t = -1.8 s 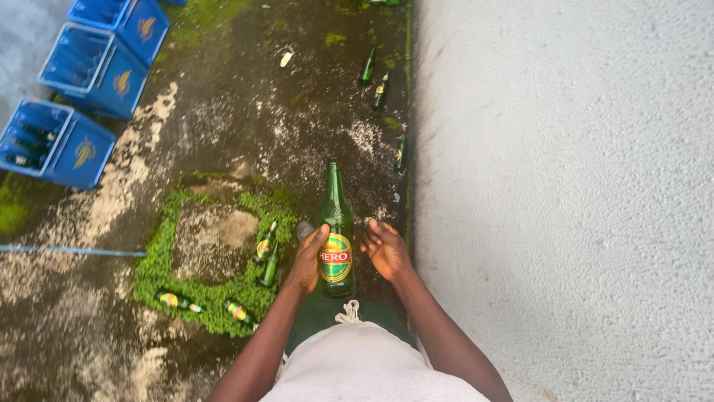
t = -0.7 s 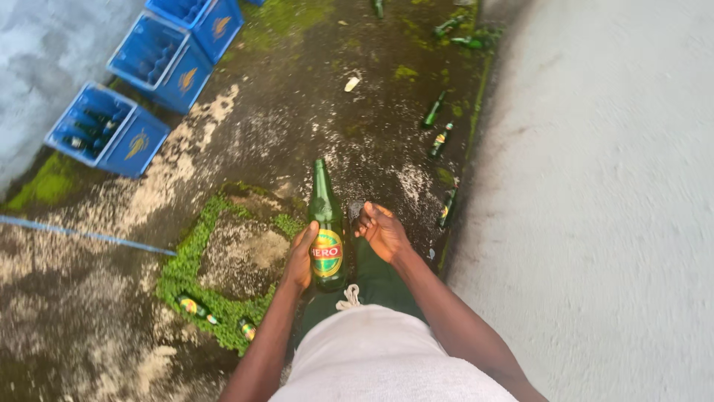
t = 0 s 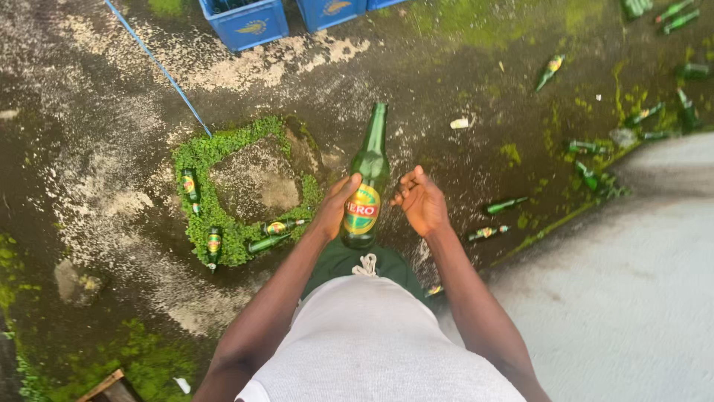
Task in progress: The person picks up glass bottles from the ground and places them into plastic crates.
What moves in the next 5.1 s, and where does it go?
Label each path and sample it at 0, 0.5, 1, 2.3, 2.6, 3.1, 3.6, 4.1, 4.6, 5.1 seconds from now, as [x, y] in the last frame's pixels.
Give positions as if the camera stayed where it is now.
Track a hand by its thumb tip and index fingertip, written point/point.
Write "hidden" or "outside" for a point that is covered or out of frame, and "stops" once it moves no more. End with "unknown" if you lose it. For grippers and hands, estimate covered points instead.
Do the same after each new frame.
green Hero beer bottle with bare neck: [366, 181] [346, 89] outside outside outside outside outside outside outside outside
left hand: [356, 178]/[371, 182] [338, 96]/[356, 104] [296, 7]/[309, 15] outside outside outside outside outside outside outside
right hand: [421, 169]/[407, 182] [395, 81]/[382, 98] outside outside outside outside outside outside outside outside

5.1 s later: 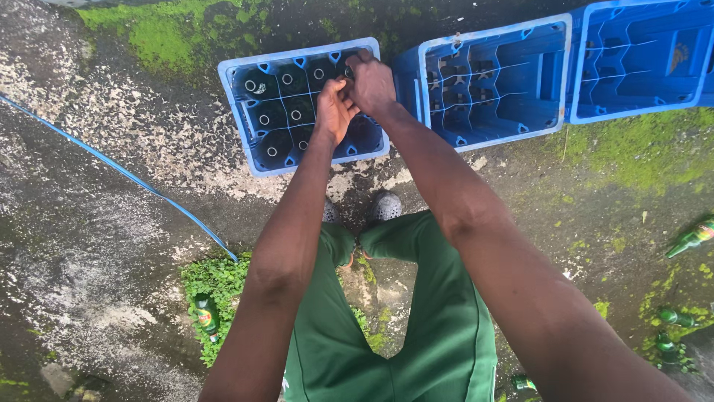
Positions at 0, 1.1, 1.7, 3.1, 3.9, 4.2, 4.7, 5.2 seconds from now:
green Hero beer bottle with bare neck: [350, 67] [370, 105] [370, 105] hidden hidden hidden hidden hidden
left hand: [337, 83]/[350, 77] [259, 344]/[335, 281] unknown
right hand: [346, 81]/[348, 63] [462, 314]/[448, 291] outside outside outside outside outside outside

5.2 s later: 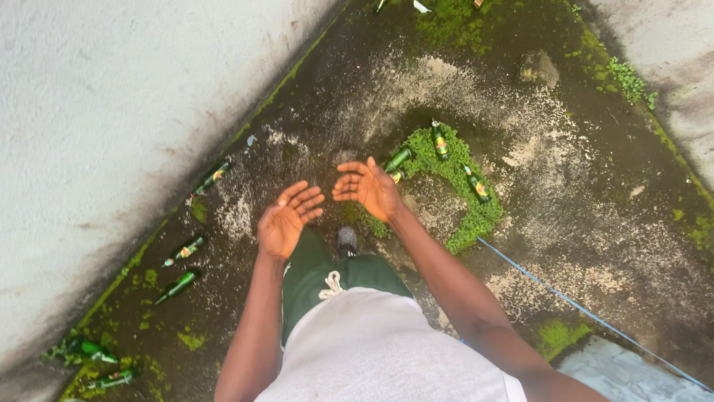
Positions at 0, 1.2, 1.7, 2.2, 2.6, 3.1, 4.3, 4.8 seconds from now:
left hand: [282, 202]/[306, 183] outside/[333, 8] outside outside outside outside outside outside
right hand: [373, 158]/[341, 168] [398, 16]/[368, 18] outside outside outside outside outside outside

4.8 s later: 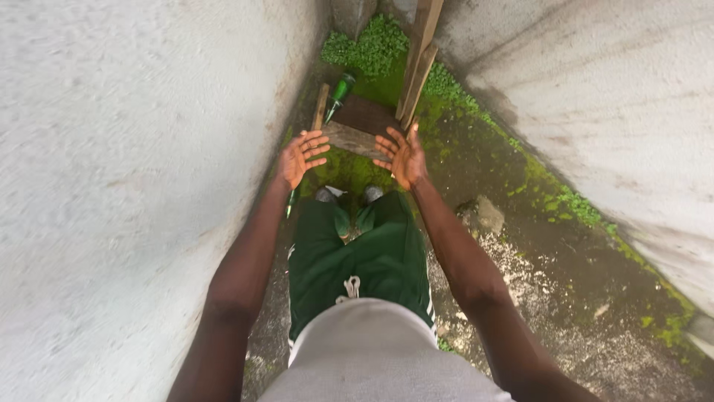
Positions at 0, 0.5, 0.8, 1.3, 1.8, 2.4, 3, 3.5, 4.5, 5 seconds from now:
green Hero beer bottle with neck label: [339, 96] [339, 96] [339, 96] [345, 97] [356, 103] [358, 128] [387, 170] [352, 223] outside outside
left hand: [301, 133]/[320, 131] [326, 108]/[332, 112] [332, 95]/[334, 100] [339, 88]/[337, 93] [350, 85]/[353, 92] [340, 104]/[328, 101] [341, 157]/[348, 143] [308, 270]/[326, 237] outside outside
right hand: [418, 128]/[388, 127] [383, 101]/[375, 109] [365, 92]/[361, 101] [356, 92]/[357, 98] [357, 97]/[353, 108] [359, 131]/[367, 127] [428, 187]/[412, 157] [402, 235]/[368, 207] outside outside

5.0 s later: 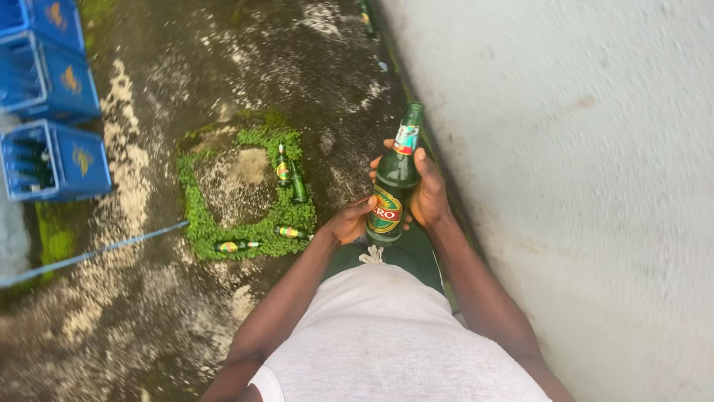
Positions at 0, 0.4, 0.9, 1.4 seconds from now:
green Hero beer bottle with neck label: [395, 179] [356, 139] [289, 115] [250, 40]
left hand: [373, 196]/[402, 199] [338, 159]/[366, 163] [278, 138]/[308, 140] [245, 68]/[278, 75]
right hand: [424, 151]/[389, 141] [375, 97]/[343, 104] [294, 64]/[268, 84] outside/[222, 6]

